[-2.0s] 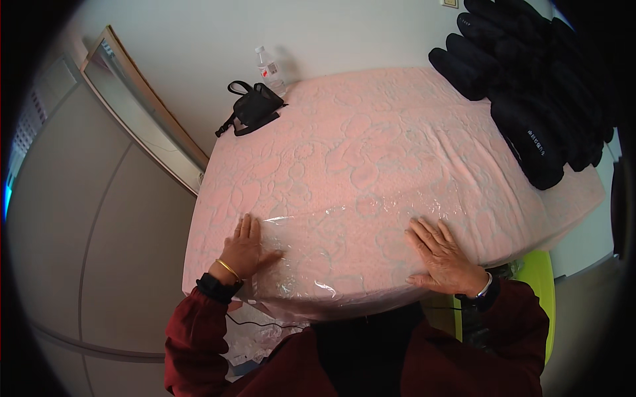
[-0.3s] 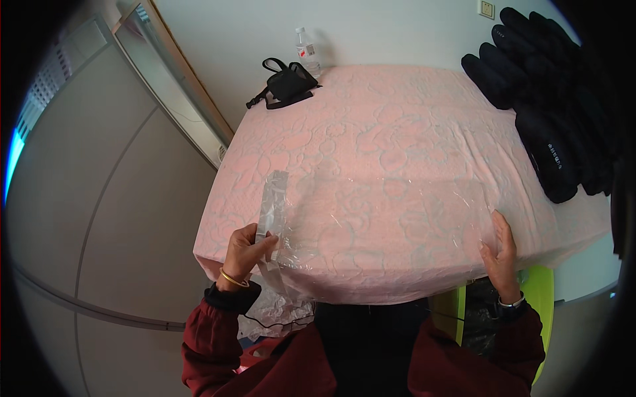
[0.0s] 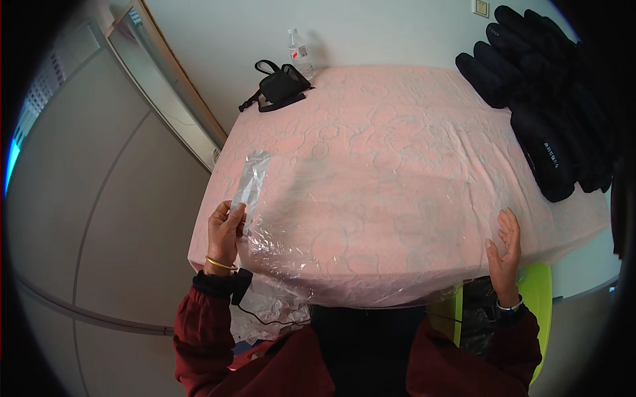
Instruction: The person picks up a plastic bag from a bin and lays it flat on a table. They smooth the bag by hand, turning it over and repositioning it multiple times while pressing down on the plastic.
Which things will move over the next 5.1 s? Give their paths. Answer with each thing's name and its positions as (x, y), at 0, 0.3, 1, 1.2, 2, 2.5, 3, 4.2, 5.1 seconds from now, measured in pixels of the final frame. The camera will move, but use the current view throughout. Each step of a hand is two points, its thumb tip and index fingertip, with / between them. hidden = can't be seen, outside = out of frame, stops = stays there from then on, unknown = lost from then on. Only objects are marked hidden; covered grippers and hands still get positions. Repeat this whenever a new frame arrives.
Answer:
clear plastic bag with white handle strip: (363, 213) (352, 211) (349, 217) (348, 215) (360, 214) (376, 228) (383, 179) (381, 212) (380, 208)
left hand: (242, 207)/(245, 210) (227, 191)/(230, 189) (356, 300)/(354, 253) (371, 285)/(380, 250) (261, 269)/(265, 245) (232, 268)/(235, 256) (156, 223)/(159, 201) (274, 245)/(266, 222) (292, 258)/(271, 221)
right hand: (490, 243)/(507, 211) (494, 256)/(501, 237) (403, 289)/(400, 255) (394, 283)/(391, 241) (426, 271)/(426, 241) (488, 251)/(492, 236) (499, 213)/(498, 210) (356, 301)/(362, 253) (456, 248)/(466, 209)

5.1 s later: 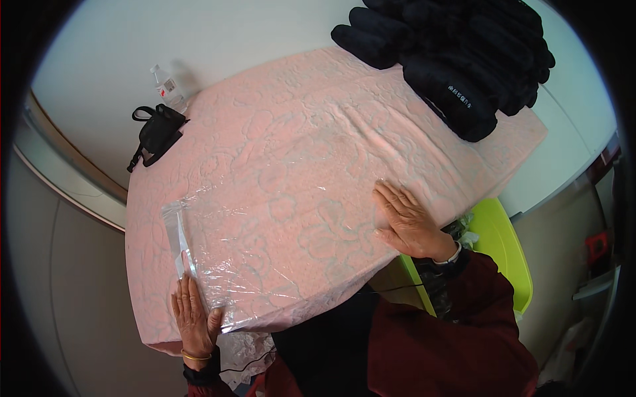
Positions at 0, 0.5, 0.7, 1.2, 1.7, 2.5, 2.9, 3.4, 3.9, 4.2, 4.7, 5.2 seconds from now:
clear plastic bag with white handle strip: (283, 228) (279, 235) (287, 239) (277, 239) (262, 246) (274, 212) (257, 211) (253, 214) (253, 204) (256, 206) (253, 214) (248, 210)
left hand: (223, 309)/(191, 279) (225, 318)/(187, 295) (309, 316)/(271, 276) (222, 326)/(203, 300) (249, 353)/(242, 338) (231, 315)/(214, 302) (226, 324)/(211, 312) (352, 289)/(312, 244) (270, 324)/(220, 279) (259, 324)/(210, 283) (290, 339)/(232, 289) (323, 307)/(277, 253)
right hand: (382, 234)/(378, 192) (383, 251)/(385, 209) (339, 294)/(324, 252) (352, 285)/(340, 257) (320, 326)/(306, 305) (373, 262)/(366, 233) (371, 243)/(362, 209) (321, 293)/(306, 245) (358, 286)/(337, 230) (370, 273)/(347, 226) (361, 301)/(348, 240) (331, 301)/(313, 239)

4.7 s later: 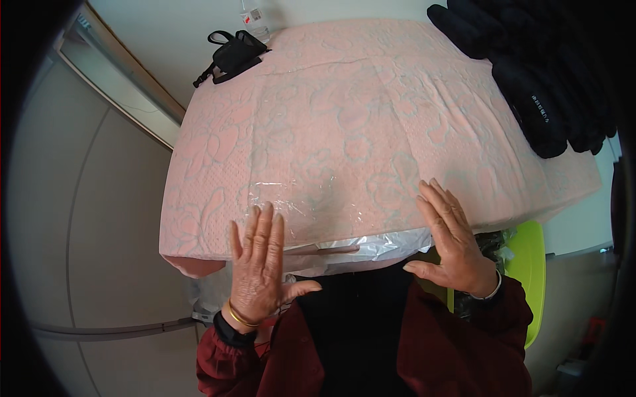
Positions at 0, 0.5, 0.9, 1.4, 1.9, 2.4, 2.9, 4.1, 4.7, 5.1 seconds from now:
clear plastic bag with white handle strip: (328, 144) (324, 139) (327, 141) (328, 174) (320, 169) (325, 176) (331, 211) (339, 231) (333, 221) (331, 212)
left hand: (323, 285)/(282, 215) (366, 262)/(338, 192) unknown
right hand: (406, 266)/(417, 197) (374, 259)/(378, 189) (393, 261)/(400, 189) (404, 292)/(421, 232) (379, 261)/(383, 194) (395, 257)/(403, 184) (400, 273)/(414, 214) (400, 280)/(417, 225) (375, 256)/(374, 205) (396, 242)/(406, 183)

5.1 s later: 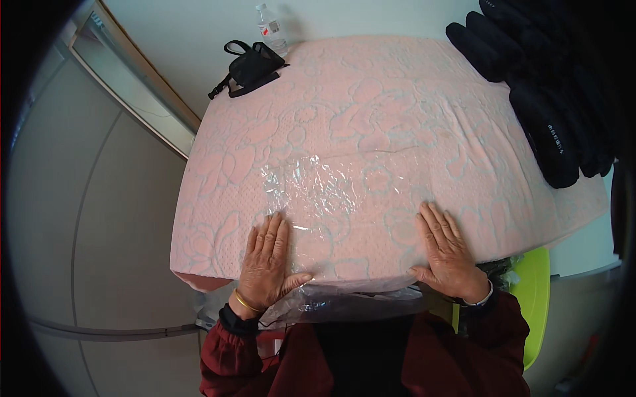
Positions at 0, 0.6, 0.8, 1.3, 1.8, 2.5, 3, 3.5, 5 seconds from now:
clear plastic bag with white handle strip: (350, 243) (350, 251) (351, 249) (347, 244) (347, 241) (348, 229) (348, 236) (349, 249) (339, 193)
left hand: (316, 277)/(285, 222) (305, 264)/(273, 214) (307, 259)/(274, 211) (380, 257)/(367, 199) (303, 223)/(278, 181) unknown
right hand: (409, 272)/(423, 215) (413, 264)/(426, 212) (403, 259)/(410, 208) (392, 258)/(403, 203) (399, 256)/(406, 199) (369, 224)/(366, 177) (420, 189)/(428, 160) (441, 241)/(443, 222) (457, 241)/(457, 244)

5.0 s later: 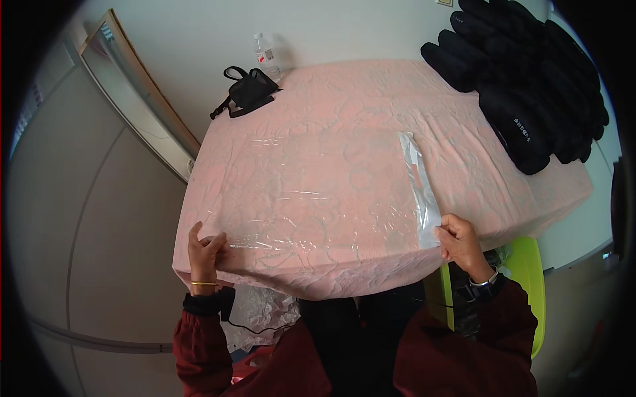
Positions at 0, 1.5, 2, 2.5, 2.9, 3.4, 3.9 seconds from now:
clear plastic bag with white handle strip: (326, 194) (305, 206) (311, 201) (315, 204) (312, 205) (312, 203) (317, 199)
left hand: (221, 233)/(206, 222) (411, 267)/(386, 215) (250, 273)/(217, 239) (250, 269)/(217, 236) (362, 276)/(357, 239) (290, 282)/(267, 250) (264, 282)/(235, 256)
right hand: (436, 229)/(436, 231) (381, 262)/(383, 216) (380, 262)/(387, 211) (379, 262)/(385, 210) (371, 272)/(368, 222) unknown

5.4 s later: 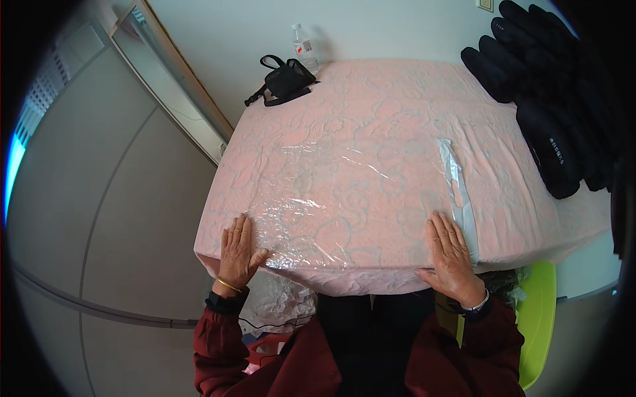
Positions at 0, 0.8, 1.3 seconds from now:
left hand: (273, 254)/(247, 219) (305, 254)/(307, 241) (313, 251)/(295, 229)
right hand: (420, 273)/(430, 222) (419, 263)/(407, 243) (409, 292)/(403, 262)

